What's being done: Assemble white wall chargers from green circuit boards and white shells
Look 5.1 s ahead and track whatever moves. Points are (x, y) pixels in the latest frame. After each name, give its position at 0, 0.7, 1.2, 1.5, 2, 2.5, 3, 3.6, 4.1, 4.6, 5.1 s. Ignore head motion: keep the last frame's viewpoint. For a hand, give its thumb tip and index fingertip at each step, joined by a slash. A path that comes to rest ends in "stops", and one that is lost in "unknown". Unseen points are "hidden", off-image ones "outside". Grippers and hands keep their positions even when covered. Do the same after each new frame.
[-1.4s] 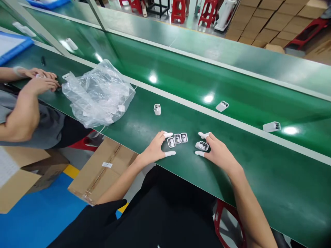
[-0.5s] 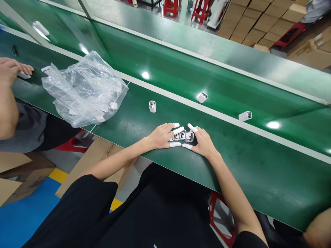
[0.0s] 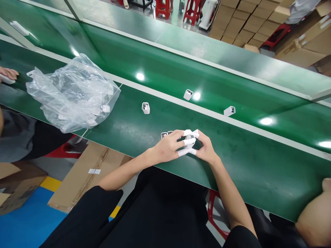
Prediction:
white charger shell: (189, 141) (167, 133) (157, 132) (139, 131) (150, 134) (163, 149) (177, 154) (182, 163) (179, 160) stops
green circuit board: hidden hidden hidden hidden hidden (169, 148) (182, 153) (188, 162) (188, 164) (190, 162) (187, 165)
left hand: (187, 149)/(192, 142) (159, 127)/(169, 126) (146, 126)/(156, 127) (134, 131)/(134, 127) (154, 138)/(147, 127) (168, 151)/(165, 141) (177, 154)/(180, 149) (185, 166)/(186, 157) (185, 160)/(184, 157) (187, 161)/(190, 150) (182, 164)/(187, 156)
right hand: (185, 148)/(187, 140) (213, 142)/(207, 124) (181, 142)/(182, 129) (176, 142)/(175, 130) (179, 142)/(178, 132) (176, 152)/(173, 149) (189, 157)/(187, 158) (184, 170)/(188, 159) (187, 171)/(190, 164) (184, 168)/(194, 160) (183, 170)/(192, 158)

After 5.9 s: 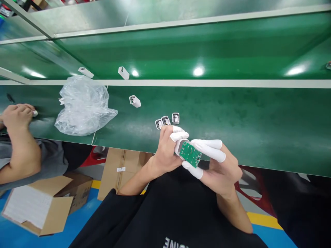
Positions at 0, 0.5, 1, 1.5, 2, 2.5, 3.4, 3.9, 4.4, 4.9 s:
white charger shell: (180, 147) (180, 147) (180, 146) (181, 146) (181, 147) (183, 146) (222, 132) (226, 131) (195, 122) (187, 116)
green circuit board: (190, 154) (189, 153) (189, 152) (189, 150) (187, 150) (182, 145) hidden hidden hidden hidden
left hand: (190, 145)/(189, 137) (190, 145)/(189, 136) (188, 143)/(190, 137) (189, 144)/(190, 137) (188, 145)/(190, 139) (189, 145)/(187, 137) (197, 152)/(186, 129) (207, 157)/(206, 140) (176, 130)/(172, 115) (174, 118)/(172, 110)
right hand: (186, 160)/(198, 145) (186, 160)/(196, 143) (187, 159)/(195, 142) (186, 159)/(193, 141) (182, 156)/(189, 138) (182, 158)/(191, 137) (231, 128)/(221, 124) (235, 126)/(221, 125) (195, 125)/(195, 119) (186, 119)/(189, 101)

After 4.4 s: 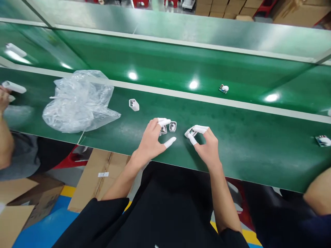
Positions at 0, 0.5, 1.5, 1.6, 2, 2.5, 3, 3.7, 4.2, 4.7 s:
white charger shell: (191, 133) (183, 125) stops
white charger shell: (173, 127) (171, 122) (180, 94) (177, 96) (176, 93) (179, 94) (188, 86) (184, 90) (180, 90) (182, 94)
green circuit board: hidden hidden hidden hidden hidden hidden (193, 84) (194, 91) (197, 87) (199, 91)
green circuit board with white paste: (223, 89) (223, 89) (204, 86) (197, 86) (196, 87) (198, 118) (197, 113) stops
left hand: (173, 138)/(171, 124) (172, 126)/(171, 119) (184, 101)/(180, 94) (184, 102)/(180, 94) (177, 100)/(180, 90) (178, 103)/(180, 91) (195, 97)/(191, 80) (189, 93)/(193, 87) (198, 103)/(200, 76) (197, 108)/(196, 82)
right hand: (191, 136)/(192, 131) (184, 129)/(187, 113) (201, 89)/(207, 82) (198, 90)/(204, 81) (195, 92)/(198, 82) (199, 121)/(196, 110) (205, 95)/(206, 87) (196, 90)/(196, 90) (196, 103)/(204, 70) (195, 108)/(205, 80)

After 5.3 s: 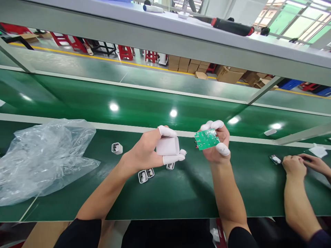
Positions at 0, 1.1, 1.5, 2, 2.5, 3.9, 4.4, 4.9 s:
white charger shell: (168, 147) (168, 149) (168, 148) (168, 149) (168, 150) (181, 139) (181, 140) (178, 140)
green circuit board: (206, 139) (186, 156) (185, 156) (185, 156) (183, 155) hidden hidden hidden
left hand: (184, 160)/(177, 139) (182, 170)/(179, 142) (181, 169)/(181, 141) (181, 169)/(182, 142) (181, 172)/(181, 143) (183, 144)/(178, 131) (173, 145)/(186, 127) (171, 145)/(185, 126)
right hand: (216, 146)/(212, 128) (183, 175)/(202, 149) (181, 176)/(199, 150) (182, 172)/(197, 149) (178, 171)/(191, 147) (186, 131)/(184, 135) (183, 134)/(179, 133) unknown

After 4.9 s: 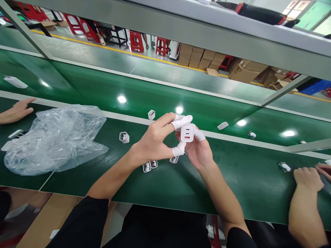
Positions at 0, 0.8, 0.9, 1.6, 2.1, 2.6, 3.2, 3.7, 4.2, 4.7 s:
white charger shell: (174, 159) (184, 160) (183, 158) (169, 148) (165, 145) (162, 146) stops
white charger shell: (187, 133) (174, 159) (173, 158) (161, 147) (157, 144) (156, 145) (155, 143) stops
white charger shell: (124, 137) (124, 137) (124, 137) (124, 137) (124, 137) (125, 138) (141, 146) stops
empty white charger shell: (223, 125) (223, 125) (223, 125) (223, 125) (223, 125) (223, 125) (188, 119) (209, 156) (207, 186) (197, 181)
left hand: (179, 138)/(197, 119) (172, 162)/(172, 160) (171, 161)/(171, 158) (160, 152)/(163, 146) (158, 152)/(159, 144) (133, 138)/(125, 130) (146, 147)/(145, 142) (138, 145)/(135, 137) (204, 184)/(200, 175) (198, 188)/(198, 171)

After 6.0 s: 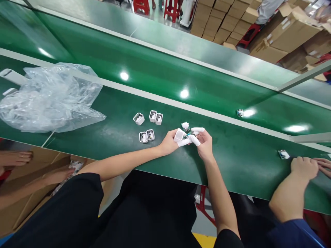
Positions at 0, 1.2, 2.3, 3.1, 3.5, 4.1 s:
empty white charger shell: (179, 136) (183, 134) (185, 134) (185, 138) (186, 136) (182, 135)
green circuit board with white paste: (192, 136) (195, 134) (199, 131) (196, 132) (200, 132) (198, 95)
left hand: (192, 142)/(186, 138) (188, 140)/(183, 144) (187, 147)/(186, 134) (186, 152)/(190, 137) (186, 150)/(189, 137) (187, 148)/(185, 140)
right hand: (189, 137)/(191, 130) (192, 147)/(187, 135) (193, 141)/(198, 135) (189, 153)/(197, 140) (194, 147)/(201, 136) (191, 96)/(195, 95)

